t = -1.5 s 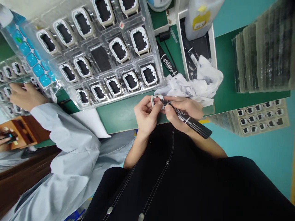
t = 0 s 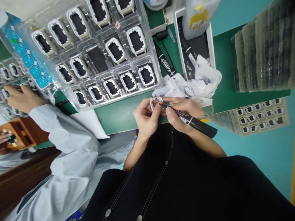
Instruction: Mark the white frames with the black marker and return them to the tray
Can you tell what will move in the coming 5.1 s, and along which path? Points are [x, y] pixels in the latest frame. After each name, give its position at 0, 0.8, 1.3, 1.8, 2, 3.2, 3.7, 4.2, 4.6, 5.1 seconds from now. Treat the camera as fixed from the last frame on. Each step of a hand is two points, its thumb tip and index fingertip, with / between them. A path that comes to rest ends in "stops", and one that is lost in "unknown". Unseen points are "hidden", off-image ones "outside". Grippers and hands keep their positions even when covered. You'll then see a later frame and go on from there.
black marker: [192, 121] [188, 121] [189, 121] [197, 120] [199, 119] [197, 118] [194, 120] [187, 119] stops
white watch frame: [156, 103] [157, 103] [155, 102] [148, 103] [98, 70] hidden [95, 60] stops
white watch frame: [115, 50] [115, 50] [115, 50] [115, 50] [115, 50] [115, 50] [135, 81] [157, 100] stops
left hand: [167, 101]/[161, 102] [166, 101]/[162, 103] [163, 98]/[159, 102] [153, 100]/[153, 100] [110, 66]/[109, 73] [130, 51]/[108, 48] [142, 78]/[136, 75] [165, 99]/[163, 101] [165, 99]/[162, 104] [165, 99]/[163, 105]

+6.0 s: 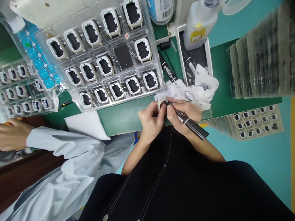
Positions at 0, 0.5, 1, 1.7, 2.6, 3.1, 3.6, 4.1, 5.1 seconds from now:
black marker: [187, 121] [187, 120] [189, 120] [192, 120] [193, 125] [199, 122] [196, 122] [195, 121] [198, 122]
white watch frame: [162, 104] [162, 104] [161, 103] [161, 104] [160, 104] [155, 104] [124, 53] [123, 56] [122, 58]
white watch frame: [142, 50] [142, 50] [142, 50] [142, 50] [142, 50] [142, 50] [142, 50] [142, 50] [150, 100]
left hand: [166, 104]/[165, 108] [166, 104]/[163, 110] [171, 102]/[165, 105] [173, 103]/[164, 108] [171, 103]/[166, 108] [164, 101]/[159, 106] [127, 54]/[113, 53] [125, 49]/[122, 60] [161, 97]/[153, 96]
right hand: [166, 107]/[165, 108] [167, 107]/[167, 108] [168, 107]/[170, 108] [169, 108]/[174, 108] [172, 116]/[176, 115] [179, 111]/[186, 109] [178, 110]/[184, 108] [177, 109]/[183, 108] [180, 111]/[187, 109]

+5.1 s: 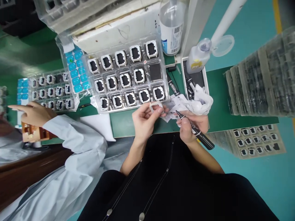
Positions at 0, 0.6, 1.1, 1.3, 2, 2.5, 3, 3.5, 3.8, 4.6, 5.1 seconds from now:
black marker: [195, 130] [186, 128] [186, 128] [187, 128] [184, 129] [185, 129] [199, 133] [197, 129] [194, 131] [195, 125] [199, 126]
white watch frame: [156, 108] [166, 112] [166, 112] [167, 112] [167, 113] [167, 113] [166, 114] [164, 114] [166, 112] [171, 116] [175, 129]
crumpled white cloth: [179, 104] [179, 104] [179, 104] [179, 104] [179, 104] [179, 104] [179, 104] [179, 104] [178, 109] [178, 110] [176, 113]
left hand: [166, 106]/[159, 106] [176, 113]/[169, 114] [175, 113]/[170, 114] [174, 113]/[170, 114] [172, 112]/[169, 117] [172, 112]/[168, 117] [173, 111]/[169, 115] [170, 112]/[167, 114] [172, 110]/[168, 112] [176, 117]/[174, 119] [179, 133]/[181, 131]
right hand: [180, 120]/[186, 119] [171, 117]/[172, 116] [171, 116]/[172, 116] [171, 116]/[171, 116] [170, 116]/[169, 117] [171, 116]/[170, 117] [186, 121]/[193, 116] [186, 120]/[187, 112] [182, 118]/[186, 115] [185, 118]/[186, 114] [188, 123]/[190, 114]

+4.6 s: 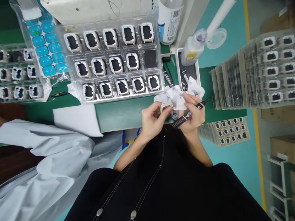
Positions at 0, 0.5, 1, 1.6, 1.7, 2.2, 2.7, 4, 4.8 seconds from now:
black marker: [190, 114] [195, 114] [201, 114] [200, 115] [199, 116] [191, 116] [189, 114] [185, 113] [188, 114]
white watch frame: [166, 107] [172, 119] [166, 112] [169, 109] [169, 109] [169, 108] stops
left hand: [173, 107]/[169, 110] [175, 122]/[177, 120] [175, 112]/[170, 115] [178, 109]/[172, 112] [178, 109]/[172, 111] [176, 108]/[171, 114] [171, 108]/[170, 112] [169, 110]/[168, 115] [169, 109]/[168, 114]
right hand: [181, 108]/[182, 104] [184, 112]/[186, 103] [192, 103]/[195, 105] [188, 107]/[189, 115] [189, 109]/[191, 117] [178, 110]/[185, 119] [175, 111]/[183, 117] [171, 107]/[180, 114] [173, 108]/[183, 116]

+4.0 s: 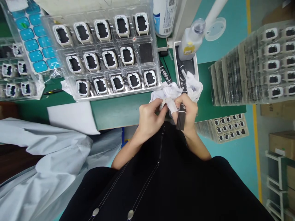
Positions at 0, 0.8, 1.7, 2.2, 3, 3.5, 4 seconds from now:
black marker: [183, 109] [185, 110] [184, 109] [187, 104] [180, 106] [177, 104] [183, 110]
white watch frame: [164, 104] [164, 105] [164, 106] [163, 107] [164, 107] [163, 106] [143, 43]
left hand: [166, 106]/[165, 112] [167, 105]/[165, 110] [171, 105]/[166, 109] [172, 105]/[165, 109] [177, 106]/[166, 111] [170, 104]/[166, 108] [144, 51]/[138, 39]
right hand: [168, 103]/[177, 111] [170, 105]/[180, 112] [172, 103]/[181, 110] [177, 99]/[184, 104] [170, 103]/[178, 106] [169, 103]/[171, 105] [173, 103]/[176, 100]

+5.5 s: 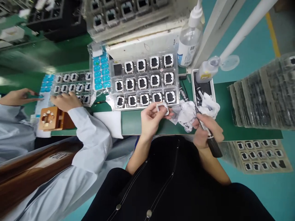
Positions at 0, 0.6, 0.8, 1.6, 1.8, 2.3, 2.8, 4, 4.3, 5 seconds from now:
black marker: hidden [187, 126] [188, 126] [188, 126] [188, 125] [187, 126] [186, 127] [189, 123] [190, 124] [196, 129]
white watch frame: [162, 109] [169, 114] [169, 114] [169, 114] [170, 114] [170, 114] [169, 114] [167, 113] [167, 113] [165, 114]
left hand: [168, 106]/[163, 105] [177, 113]/[172, 114] [176, 113]/[172, 114] [176, 113]/[172, 114] [176, 113]/[172, 114] [174, 114]/[172, 115] [174, 113]/[172, 115] [176, 112]/[169, 114] [175, 112]/[170, 115] [173, 112]/[168, 116]

